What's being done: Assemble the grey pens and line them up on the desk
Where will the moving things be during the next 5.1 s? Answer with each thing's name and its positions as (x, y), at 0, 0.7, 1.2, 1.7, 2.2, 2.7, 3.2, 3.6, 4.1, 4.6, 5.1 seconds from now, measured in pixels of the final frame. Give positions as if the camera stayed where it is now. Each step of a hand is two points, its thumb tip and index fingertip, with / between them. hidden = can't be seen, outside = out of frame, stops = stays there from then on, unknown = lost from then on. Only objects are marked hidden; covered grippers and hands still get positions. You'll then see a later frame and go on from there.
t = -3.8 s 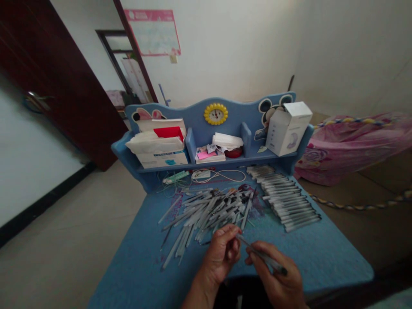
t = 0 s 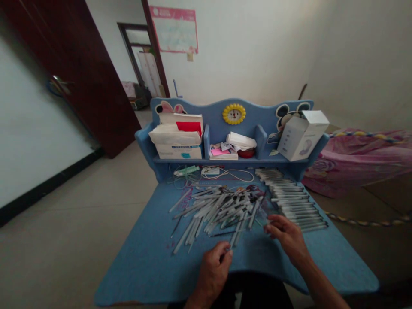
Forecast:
grey pen: (236, 233) hidden hidden (246, 228) (242, 239) (245, 250) (257, 262) (256, 272) (260, 278) (257, 275) (236, 264)
small grey pen end cap: (265, 227) (273, 237) (273, 235) (273, 239) (271, 244) (265, 245) (270, 241) (270, 253) (270, 259) (265, 255) hidden
left hand: (231, 252)/(234, 250) (242, 234)/(242, 234) (243, 232)/(242, 232) (242, 241)/(242, 245) (246, 243)/(245, 239) (249, 257)/(248, 256) (254, 275)/(258, 278) (259, 277)/(257, 285) (262, 283)/(260, 292) (260, 282)/(256, 289) (242, 264)/(239, 271)
right hand: (267, 226)/(267, 220) (273, 239)/(275, 235) (273, 239)/(273, 233) (273, 240)/(274, 238) (272, 245)/(273, 245) (272, 244)/(270, 242) (274, 239)/(273, 236) (271, 249)/(273, 250) (270, 257)/(269, 260) (267, 251)/(262, 252) (258, 217)/(258, 222)

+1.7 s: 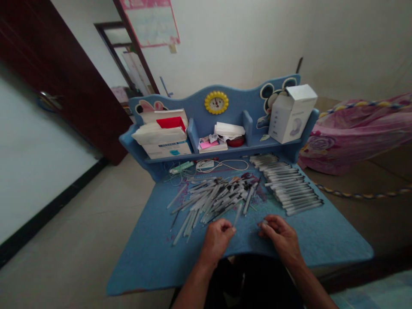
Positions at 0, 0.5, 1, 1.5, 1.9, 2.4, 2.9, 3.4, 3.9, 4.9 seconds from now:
grey pen: (237, 216) (232, 227) (233, 237) (245, 247) (244, 256) (248, 261) (246, 258) (227, 251) (224, 251) (258, 232)
small grey pen end cap: (263, 223) (260, 229) (254, 230) (257, 226) (257, 237) (258, 243) (254, 239) hidden hidden hidden
left hand: (234, 229)/(234, 232) (235, 230)/(235, 227) (237, 243)/(237, 242) (242, 259)/(247, 261) (246, 260)/(246, 268) (250, 265)/(250, 273) (248, 265)/(246, 270) (231, 250)/(230, 256) (228, 250)/(226, 257) (213, 218)/(213, 217)
right hand: (262, 225)/(264, 222) (260, 229)/(262, 229) (259, 228)/(259, 226) (260, 224)/(261, 221) (257, 233)/(260, 234) (257, 241)/(258, 244) (255, 235)/(252, 236) (250, 204)/(251, 209) (246, 200)/(249, 205) (242, 232)/(238, 231)

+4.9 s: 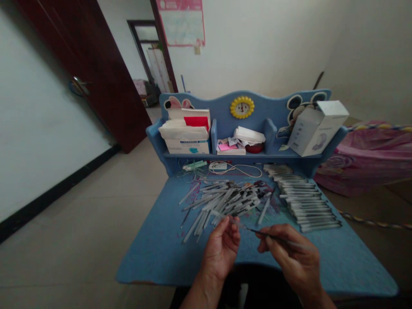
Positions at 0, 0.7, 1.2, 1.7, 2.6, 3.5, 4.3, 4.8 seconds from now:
grey pen: (285, 242) (234, 187) (219, 184) (219, 185) (218, 188) (222, 189) stops
left hand: (230, 220)/(231, 218) (230, 186)/(231, 185) (220, 185)/(218, 182) (220, 187)/(219, 184) (222, 188)/(220, 186) stops
right hand: (266, 239)/(261, 237) (252, 200)/(254, 193) (268, 205)/(267, 206) (261, 195)/(259, 194) (237, 189)/(238, 188) (239, 190)/(238, 189) (239, 189)/(235, 191) (238, 188)/(236, 192)

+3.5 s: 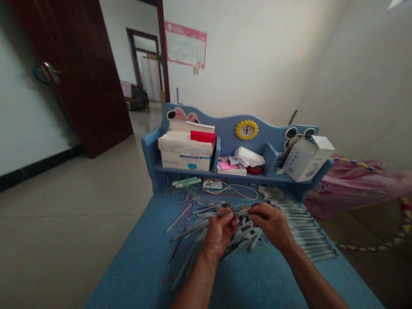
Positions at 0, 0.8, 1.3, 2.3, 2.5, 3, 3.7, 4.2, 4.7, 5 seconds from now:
grey pen: (229, 215) (228, 214) (228, 213) (228, 214) (230, 213) (233, 209) (229, 214) (236, 212) (275, 209) (292, 208)
left hand: (234, 216)/(229, 211) (233, 215)/(229, 212) (232, 214)/(228, 212) (231, 213)/(228, 211) (232, 213)/(228, 211) (233, 211)/(229, 208) (241, 216)/(237, 212) (242, 215)/(239, 210) (232, 208)/(229, 207) (230, 208)/(228, 208)

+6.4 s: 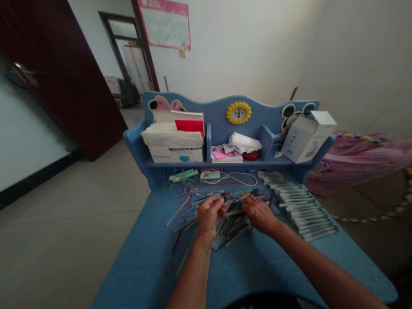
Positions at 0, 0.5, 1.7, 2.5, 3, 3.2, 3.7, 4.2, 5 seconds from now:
grey pen: (236, 213) (237, 203) (229, 199) (228, 199) (230, 201) (230, 201) (235, 204) (236, 207) (236, 208)
thin black ink refill: (270, 202) (270, 202) (270, 202) hidden hidden hidden (257, 187) (257, 188) hidden
left hand: (225, 199)/(223, 200) (228, 200)/(227, 199) (232, 203)/(231, 198) (232, 201)/(231, 200) (233, 202)/(233, 201) (233, 202)/(233, 202) (238, 206)/(240, 207) stops
right hand: (247, 210)/(244, 212) (250, 212)/(247, 215) (270, 220)/(268, 221) (271, 209)/(268, 213) (267, 214)/(269, 219) (264, 211)/(266, 215) (270, 179)/(272, 181) (268, 180)/(270, 181) (263, 197)/(256, 197)

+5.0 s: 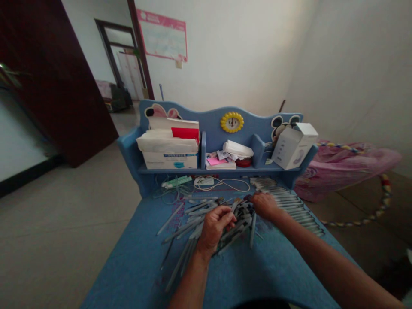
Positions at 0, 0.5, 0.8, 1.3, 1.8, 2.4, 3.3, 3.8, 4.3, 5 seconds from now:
small pen tip: hidden (244, 200) (243, 200) (241, 204) (240, 207) (240, 206) hidden hidden hidden hidden
left hand: (234, 214)/(234, 214) (233, 215)/(233, 215) (235, 216)/(235, 216) (237, 218)/(238, 220) (238, 221)/(238, 223) (236, 220)/(237, 220) stops
right hand: (256, 203)/(250, 203) (250, 203)/(246, 203) (245, 202)/(243, 201) (243, 210)/(244, 207) (244, 212)/(243, 213) (245, 211)/(241, 214) (241, 212)/(241, 216) (238, 208)/(247, 218) stops

